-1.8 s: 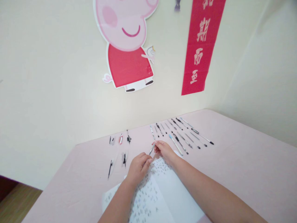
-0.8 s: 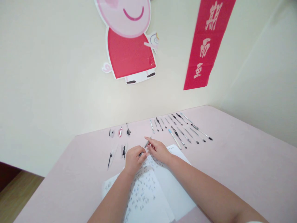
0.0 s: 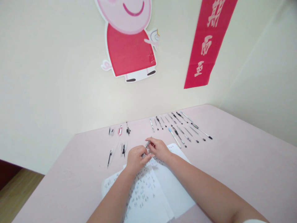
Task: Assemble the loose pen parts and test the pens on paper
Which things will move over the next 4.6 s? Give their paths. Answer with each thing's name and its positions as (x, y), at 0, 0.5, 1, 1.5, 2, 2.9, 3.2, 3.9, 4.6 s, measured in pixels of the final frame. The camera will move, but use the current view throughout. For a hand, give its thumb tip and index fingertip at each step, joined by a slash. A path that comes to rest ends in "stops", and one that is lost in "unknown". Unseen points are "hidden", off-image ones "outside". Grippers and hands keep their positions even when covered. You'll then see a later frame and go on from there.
clear grey gel pen: (148, 145) (152, 145) (152, 146) (154, 142) (162, 139) (166, 154) (166, 155) (166, 155) (167, 152)
left hand: (151, 153)/(147, 157) (158, 162)/(157, 151) (157, 160)/(158, 153) (151, 157)/(152, 142) (145, 157)/(152, 158) (145, 160)/(155, 162) stops
right hand: (150, 146)/(145, 141) (154, 142)/(148, 138) (153, 143)/(147, 139) (154, 139)/(152, 136) (154, 139)/(153, 142) (161, 163)/(159, 164) (160, 163)/(159, 165) (161, 164)/(160, 165) (159, 159)/(159, 161)

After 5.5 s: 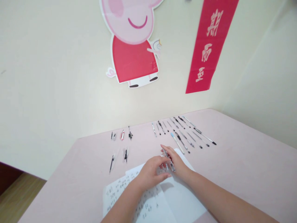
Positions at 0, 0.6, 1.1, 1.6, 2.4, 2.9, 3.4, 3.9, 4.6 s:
clear grey gel pen: (169, 160) (166, 163) (164, 158) (162, 153) (167, 148) (172, 142) (171, 138) stops
white paper with handwriting: (156, 191) (156, 191) (156, 191) (156, 191) (156, 191) (156, 191) (156, 191) (156, 191) (158, 182)
left hand: (171, 177)/(171, 163) (170, 179)/(170, 167) (165, 176)/(167, 166) (164, 172)/(165, 160) (166, 177)/(170, 161) (165, 172)/(167, 157) (164, 170)/(165, 157) (163, 170)/(165, 156) (160, 165)/(162, 159)
right hand: (164, 159)/(160, 146) (166, 163)/(158, 147) (168, 162)/(158, 147) (166, 157)/(158, 150) (165, 152)/(163, 149) (172, 149)/(169, 145) (172, 145)/(170, 146) (173, 146)/(170, 146) (163, 151)/(162, 154)

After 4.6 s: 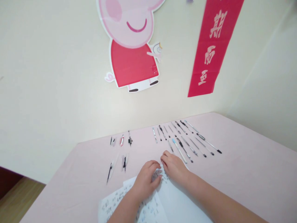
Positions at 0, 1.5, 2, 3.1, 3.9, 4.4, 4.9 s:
white paper with handwriting: (158, 198) (161, 204) (158, 203) stops
left hand: (161, 177)/(163, 170) (150, 174)/(156, 177) (150, 175)/(155, 177) (130, 162)/(129, 155) (137, 162)/(138, 157) (139, 162)/(139, 164) (133, 153)/(134, 153)
right hand: (163, 160)/(162, 163) (163, 169)/(162, 169) (164, 162)/(165, 162) (168, 155)/(166, 146) (148, 165)/(147, 162) (147, 161)/(147, 159) (145, 160)/(142, 161)

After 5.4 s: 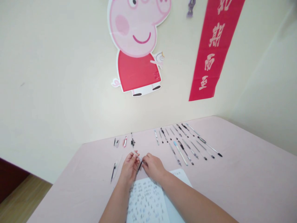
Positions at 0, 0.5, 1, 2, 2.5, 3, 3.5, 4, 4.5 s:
clear pen barrel section: (135, 153) (133, 155) (135, 156) (139, 158) (138, 158) (135, 154) (135, 155) (136, 155) (131, 154)
left hand: (137, 154)/(136, 152) (136, 156)/(135, 156) (147, 167)/(147, 167) (136, 162)/(138, 159) (135, 162)/(139, 157) (137, 155)/(134, 153) (138, 155)/(136, 155) (139, 156)/(139, 155) (132, 155)/(131, 155)
right hand: (143, 164)/(144, 164) (145, 163)/(144, 163) (155, 156)/(152, 156) (154, 154)/(152, 154) (154, 154)/(152, 154) (151, 154)/(149, 154) (146, 158)/(144, 158) (145, 158)/(145, 160) (145, 160)/(144, 159)

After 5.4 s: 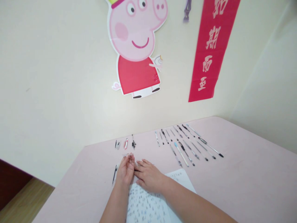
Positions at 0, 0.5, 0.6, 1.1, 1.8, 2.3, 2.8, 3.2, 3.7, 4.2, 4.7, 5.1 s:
black ink refill: (141, 169) (141, 169) (141, 169) (141, 169) (141, 169) (141, 169) (141, 169) (141, 169) (141, 169) (139, 174) (143, 166) (146, 159)
clear pen barrel section: (129, 155) (131, 155) (132, 155) (134, 155) (136, 156) (137, 157) (138, 158) (137, 157) (133, 156) stops
small black pen part: hidden hidden hidden hidden (144, 156) (144, 158) (143, 159) (141, 159) (136, 156) (136, 156) hidden hidden
left hand: (129, 156)/(127, 156) (132, 156)/(130, 157) (133, 157)/(130, 157) (135, 157)/(133, 156) (138, 158)/(136, 157) (139, 158)/(139, 158) (141, 159)/(140, 158) (140, 158)/(139, 157) (134, 157)/(132, 157) stops
right hand: (137, 183)/(133, 174) (143, 167)/(139, 168) (144, 165)/(142, 166) (145, 161)/(141, 160) (147, 157)/(146, 158) (146, 160)/(145, 160) (145, 161)/(145, 161) (145, 160)/(145, 161) (146, 164)/(143, 165) (140, 174)/(140, 174) (137, 176)/(138, 176) (144, 164)/(141, 166)

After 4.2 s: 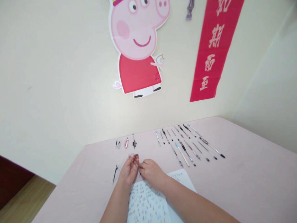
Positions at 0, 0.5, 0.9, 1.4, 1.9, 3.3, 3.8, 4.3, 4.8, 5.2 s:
black ink refill: (140, 173) (144, 166) (147, 159) (151, 150) (150, 151) (144, 155) (142, 155) (138, 153) stops
right hand: (140, 174)/(141, 173) (137, 176)/(139, 176) (144, 164)/(142, 165) (154, 149)/(154, 149) (153, 150)/(153, 150) (149, 157)/(149, 156) (147, 162)/(145, 155) (143, 171)/(140, 171) (144, 169)/(145, 171) (150, 163)/(149, 165)

